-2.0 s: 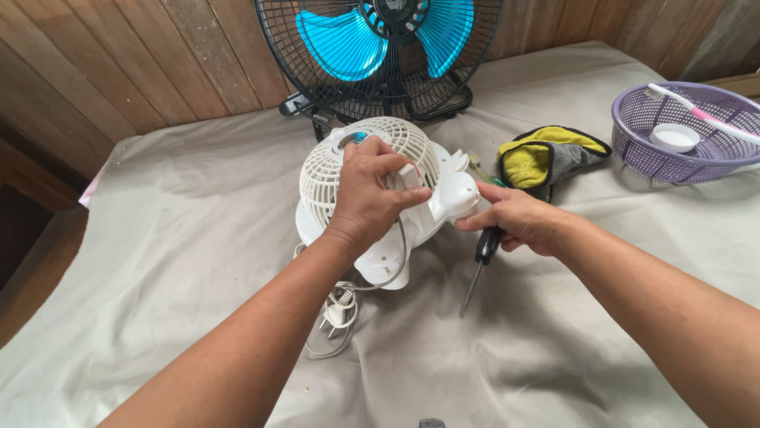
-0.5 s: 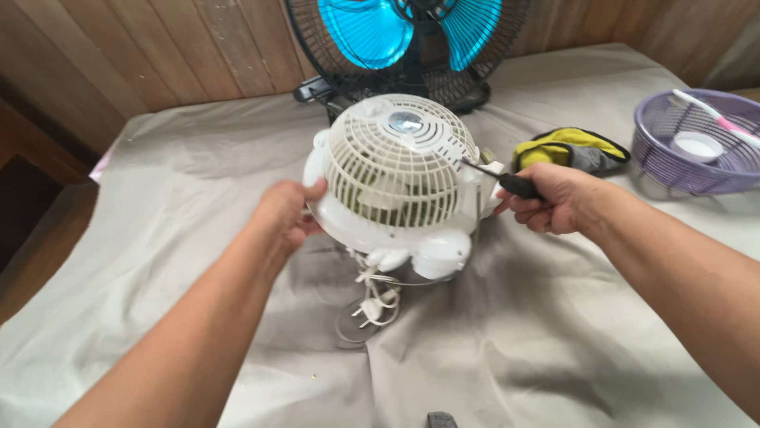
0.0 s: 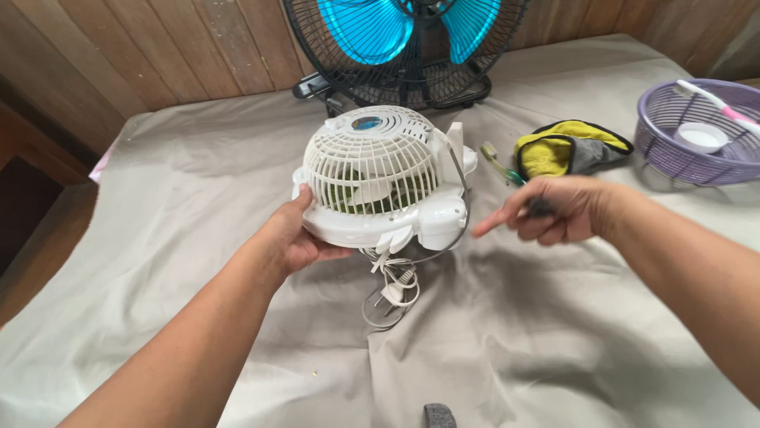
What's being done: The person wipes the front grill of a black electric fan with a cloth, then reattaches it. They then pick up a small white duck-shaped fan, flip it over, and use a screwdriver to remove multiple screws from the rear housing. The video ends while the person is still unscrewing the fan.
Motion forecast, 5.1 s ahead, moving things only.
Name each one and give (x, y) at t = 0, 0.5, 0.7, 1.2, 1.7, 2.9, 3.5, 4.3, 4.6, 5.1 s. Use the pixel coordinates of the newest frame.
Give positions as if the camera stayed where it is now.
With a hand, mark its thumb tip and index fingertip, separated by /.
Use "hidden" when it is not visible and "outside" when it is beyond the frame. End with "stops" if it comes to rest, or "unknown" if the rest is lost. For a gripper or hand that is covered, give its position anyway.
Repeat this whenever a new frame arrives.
black-handled screwdriver: (537, 207) (459, 263) (468, 253) (534, 127) (489, 193) (513, 158) (511, 159) (495, 169) (478, 157) (473, 169)
bundled white power cord: (393, 283) (408, 280) (410, 283) (558, 199) (533, 193) stops
left hand: (302, 191)/(326, 207) (316, 184)/(341, 198) (315, 184)/(339, 197) (324, 195)/(344, 204) (323, 233)/(338, 212) (343, 96)/(326, 88) (425, 186)/(396, 124) stops
right hand: (498, 216)/(478, 232) (446, 252)/(438, 260) (452, 249)/(437, 261) (518, 93)/(532, 91) (481, 192)/(484, 206) (516, 122)/(546, 147) (516, 143)/(534, 143) (502, 154)/(518, 147) (475, 155)/(481, 136) (459, 148)/(494, 148)

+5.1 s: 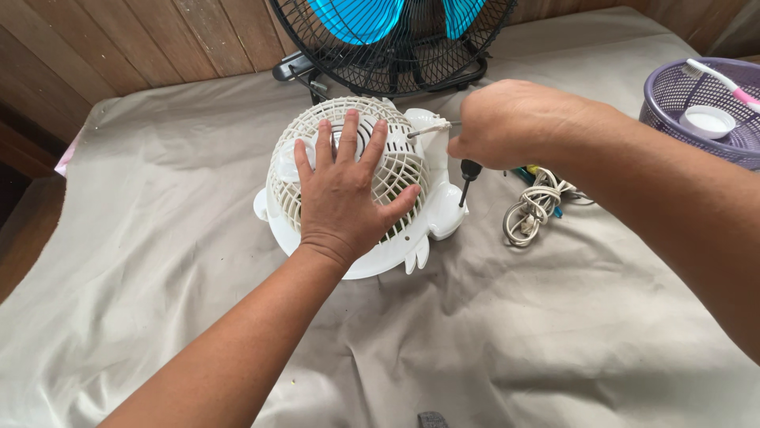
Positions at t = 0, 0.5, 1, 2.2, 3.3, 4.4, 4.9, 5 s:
black-handled screwdriver: (470, 172) (464, 167) (469, 173) (452, 171) (449, 174) (460, 179) (460, 168) (456, 174)
left hand: (415, 193)/(380, 123) (407, 184)/(390, 123) (428, 190)/(432, 117) (467, 199)/(456, 127) (467, 203)/(470, 155) (468, 202)/(466, 165) (469, 199)/(460, 164) (466, 206)/(461, 165)
right hand: (455, 149)/(495, 148) (466, 168)/(463, 148) (460, 163)/(466, 144) (443, 162)/(430, 123) (446, 160)/(428, 142) (459, 168)/(463, 144) (450, 152)/(483, 134) (448, 160)/(468, 138)

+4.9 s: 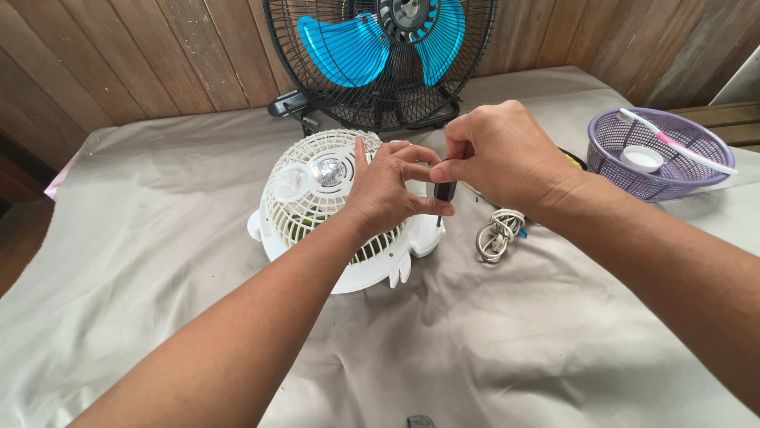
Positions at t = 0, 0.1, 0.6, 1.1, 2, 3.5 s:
right hand: (436, 179)/(462, 165) (434, 185)/(450, 167) (436, 179)/(458, 165) (433, 192)/(436, 163) (446, 195)/(447, 176) (433, 180)/(441, 164)

